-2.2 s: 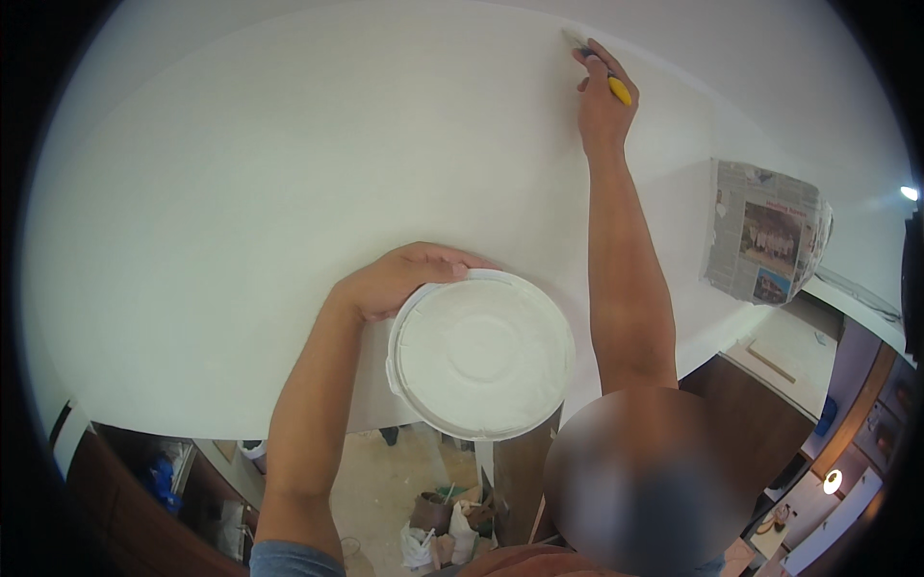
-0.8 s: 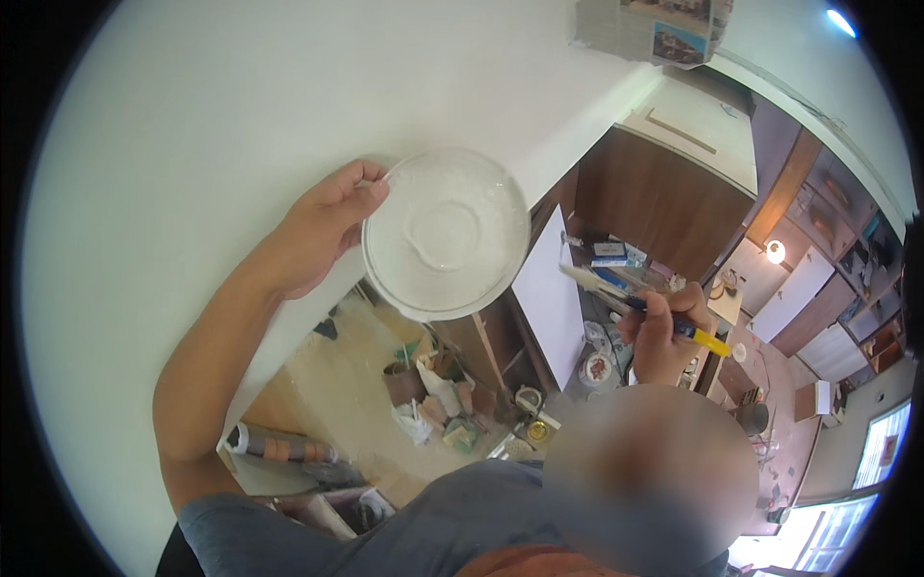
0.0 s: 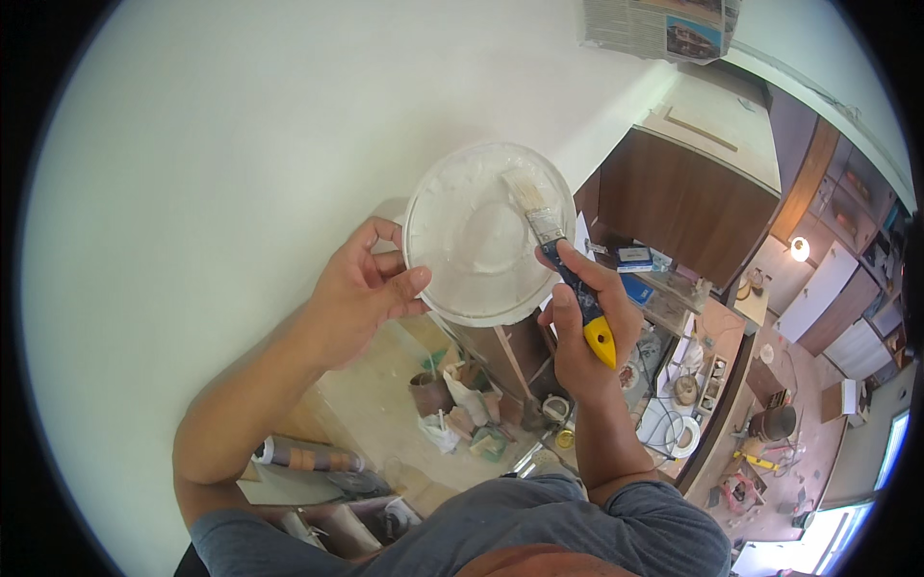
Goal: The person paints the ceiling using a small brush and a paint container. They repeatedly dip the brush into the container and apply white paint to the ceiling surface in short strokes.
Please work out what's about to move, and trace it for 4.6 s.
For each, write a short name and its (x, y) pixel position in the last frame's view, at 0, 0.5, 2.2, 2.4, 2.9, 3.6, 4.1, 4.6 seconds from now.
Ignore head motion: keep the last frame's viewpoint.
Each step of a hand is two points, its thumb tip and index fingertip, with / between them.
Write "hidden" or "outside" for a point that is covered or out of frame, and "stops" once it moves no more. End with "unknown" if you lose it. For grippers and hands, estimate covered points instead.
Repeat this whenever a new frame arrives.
round white plastic paint lid: (489, 235) (480, 229) (278, 339) stops
paintbrush with blue and yellow handle: (563, 263) (545, 269) hidden hidden hidden hidden hidden hidden
left hand: (425, 267)/(416, 243) (418, 265)/(413, 241) (201, 262)/(237, 232) stops

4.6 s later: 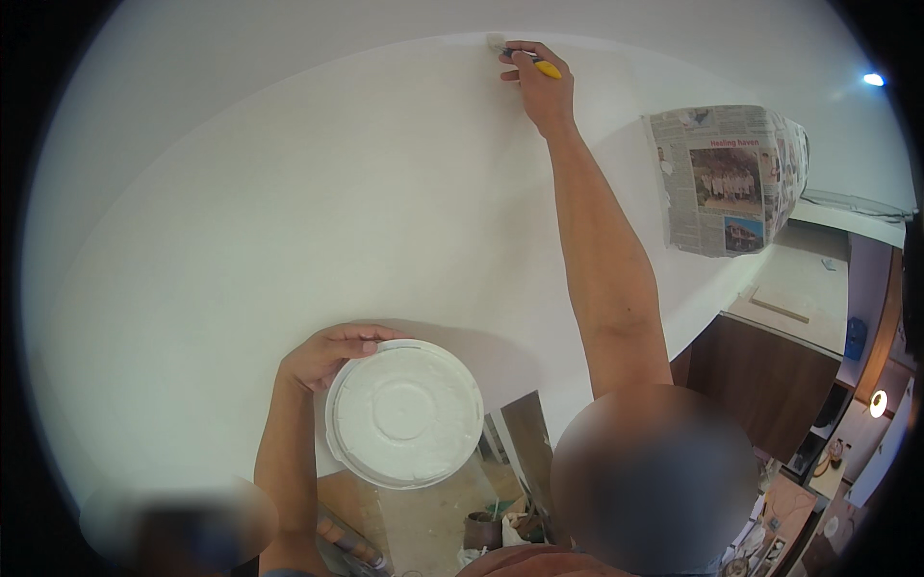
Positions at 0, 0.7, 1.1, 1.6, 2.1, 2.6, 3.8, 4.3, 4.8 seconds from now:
paintbrush with blue and yellow handle: (524, 56) (519, 56) (513, 57) (509, 56) (504, 56) (499, 56) (488, 58) (480, 58) (474, 59)
right hand: (518, 56)/(507, 50) (513, 55)/(501, 51) (507, 55)/(496, 50) (505, 56)/(492, 50) (497, 55)/(485, 50) (491, 56)/(479, 51) (481, 56)/(468, 52) (474, 57)/(461, 52) (467, 57)/(453, 52)

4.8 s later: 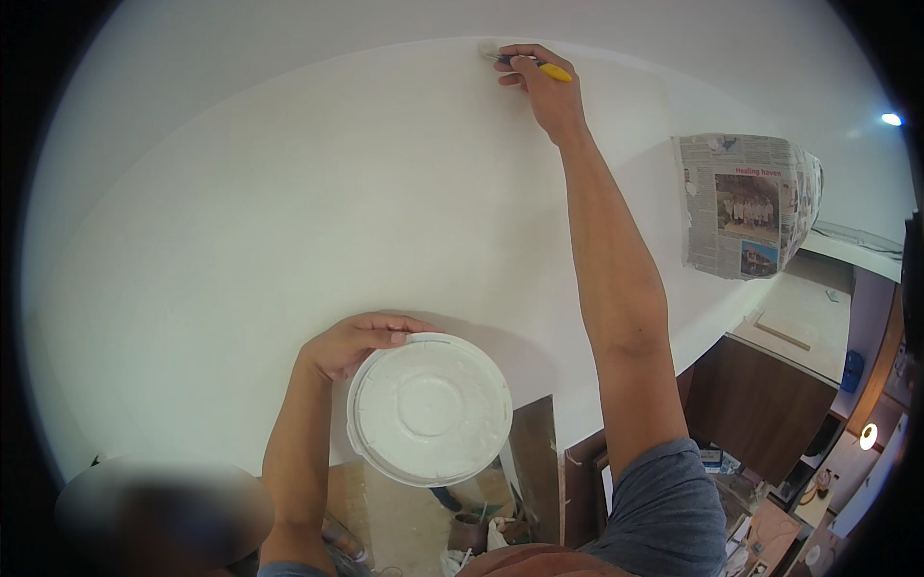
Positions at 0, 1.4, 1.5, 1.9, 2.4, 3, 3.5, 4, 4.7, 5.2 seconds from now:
round white plastic paint lid: (429, 408) (433, 408) (434, 408) (439, 405) (456, 386) (537, 344) (583, 352) (573, 368) stops
paintbrush with blue and yellow handle: (524, 63) (577, 76) (578, 78) (556, 73) (570, 73) (711, 361) (704, 413) (665, 431) (629, 403) (621, 396)
right hand: (518, 61)/(503, 53) (571, 73)/(561, 65) (577, 73)/(568, 64) (548, 72)/(534, 61) (563, 70)/(551, 60) (732, 355)/(710, 332) (710, 432)/(715, 414) (671, 446)/(675, 432) (620, 419)/(635, 396) (613, 412)/(626, 389)

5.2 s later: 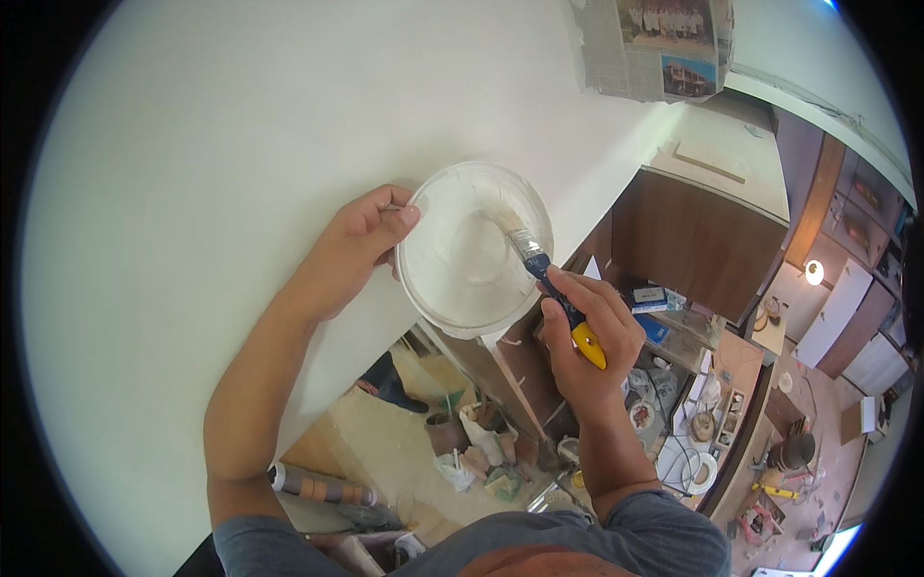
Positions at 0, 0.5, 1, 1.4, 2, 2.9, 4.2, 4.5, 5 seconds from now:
round white plastic paint lid: (474, 250) (398, 242) (299, 284) (291, 281) (292, 281) (293, 282) stops
paintbrush with blue and yellow handle: (547, 278) (628, 92) outside outside outside outside outside stops
left hand: (418, 202)/(429, 217) (308, 162)/(342, 170) (231, 181)/(267, 188) stops
right hand: (541, 303)/(551, 268) (658, 110)/(636, 88) outside outside outside outside outside stops

